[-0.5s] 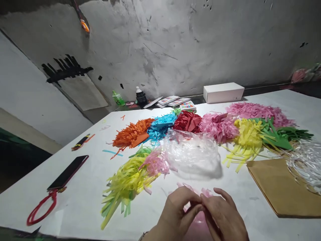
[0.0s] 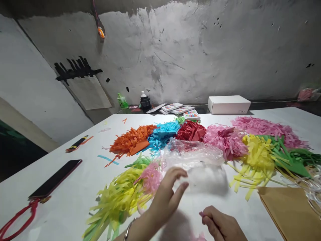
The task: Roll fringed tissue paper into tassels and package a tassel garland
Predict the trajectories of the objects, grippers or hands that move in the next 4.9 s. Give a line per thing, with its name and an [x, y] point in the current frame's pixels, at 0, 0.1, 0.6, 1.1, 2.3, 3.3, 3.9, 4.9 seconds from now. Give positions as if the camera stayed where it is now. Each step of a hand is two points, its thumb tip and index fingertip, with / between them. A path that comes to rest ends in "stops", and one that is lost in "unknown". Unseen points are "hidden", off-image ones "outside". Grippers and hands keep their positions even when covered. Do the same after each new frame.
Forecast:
pink fringed tissue tassel: [205, 227] [205, 220] [212, 194] [210, 195] [202, 200] stops
clear plastic bag: [196, 166] [196, 166] [202, 174] [201, 172] [203, 166] stops
left hand: [187, 182]/[188, 178] [190, 167]/[189, 154] [195, 186]/[197, 186] [192, 163]/[198, 163] [196, 166]/[194, 171] [194, 170]/[193, 179] [194, 172]/[193, 179] [196, 173]/[196, 178]

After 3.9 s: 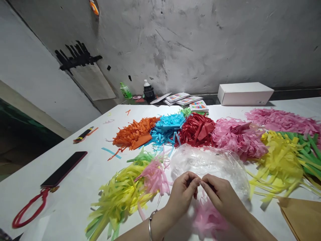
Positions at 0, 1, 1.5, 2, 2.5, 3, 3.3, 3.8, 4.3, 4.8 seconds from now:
left hand: [201, 178]/[199, 184] [202, 180]/[202, 184] [202, 179]/[200, 183] [201, 178]/[201, 182] [197, 182]/[199, 186] [195, 185]/[197, 188] [195, 187]/[197, 189] [192, 185]/[195, 186] [195, 178]/[196, 185] [188, 182]/[187, 185]
right hand: [201, 182]/[203, 193] [203, 183]/[205, 195] [202, 181]/[203, 191] [202, 179]/[204, 192] [202, 181]/[203, 190] [201, 183]/[202, 192] [202, 187]/[199, 188] [204, 184]/[203, 191] [203, 184]/[202, 191] [195, 191]/[200, 200]

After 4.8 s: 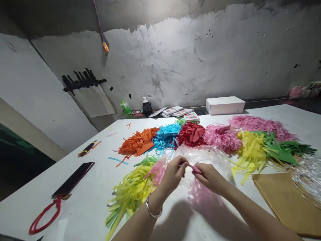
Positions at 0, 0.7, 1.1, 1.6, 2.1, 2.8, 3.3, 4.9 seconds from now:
pink fringed tissue tassel: [202, 190] [161, 174] stops
left hand: [187, 163]/[187, 167] [164, 158]/[166, 154] [199, 138]/[198, 133] [189, 128]/[192, 133] [192, 133]/[191, 134] stops
right hand: [192, 172]/[197, 178] [195, 178]/[195, 173] [193, 145]/[194, 143] [189, 134]/[190, 132] [190, 135]/[190, 134] [190, 136]/[189, 136] [189, 136]/[188, 137] outside

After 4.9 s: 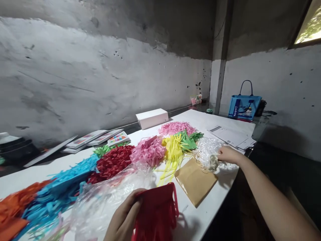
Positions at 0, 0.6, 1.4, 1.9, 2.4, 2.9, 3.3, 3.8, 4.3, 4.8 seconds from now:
crumpled beige cloth: [214, 161] [158, 212] [127, 214] stops
right hand: [212, 149]/[212, 147] [159, 209]/[152, 212] outside outside outside outside outside outside outside outside

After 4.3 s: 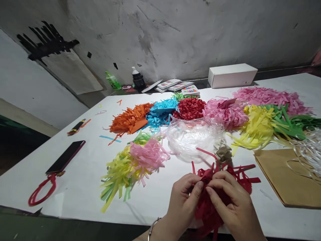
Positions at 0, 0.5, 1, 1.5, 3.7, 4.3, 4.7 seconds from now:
stack of red fringed tissue: [209, 194] [209, 193] [208, 191] [209, 194] [191, 109] stops
red fringed tissue sheet: hidden hidden hidden hidden [213, 179] [203, 202] [235, 183]
left hand: [203, 182]/[208, 187] [207, 186]/[208, 180] [202, 186]/[209, 185] [200, 187]/[208, 190] [214, 203]/[221, 200] [200, 192]/[215, 186] [201, 209]/[203, 204]
right hand: [209, 188]/[208, 191] [212, 188]/[211, 195] [213, 187]/[211, 174] [219, 183]/[210, 176] unknown

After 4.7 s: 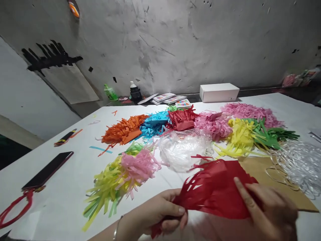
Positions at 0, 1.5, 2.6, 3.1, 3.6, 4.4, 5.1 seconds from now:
red fringed tissue sheet: [217, 189] [179, 199] [182, 207] [182, 202] [181, 203] [185, 211] [184, 211]
left hand: [185, 215]/[188, 212] [174, 229]/[179, 218] [169, 218]/[175, 221] [171, 194]/[168, 202] [172, 190]/[170, 192] [175, 212]/[180, 209] [172, 199]/[171, 204]
right hand: [246, 203]/[228, 187] [192, 219]/[187, 222] [197, 213]/[188, 210] [193, 194]/[194, 202] [192, 209]/[185, 206] [200, 210]/[192, 205] [194, 193]/[193, 191]

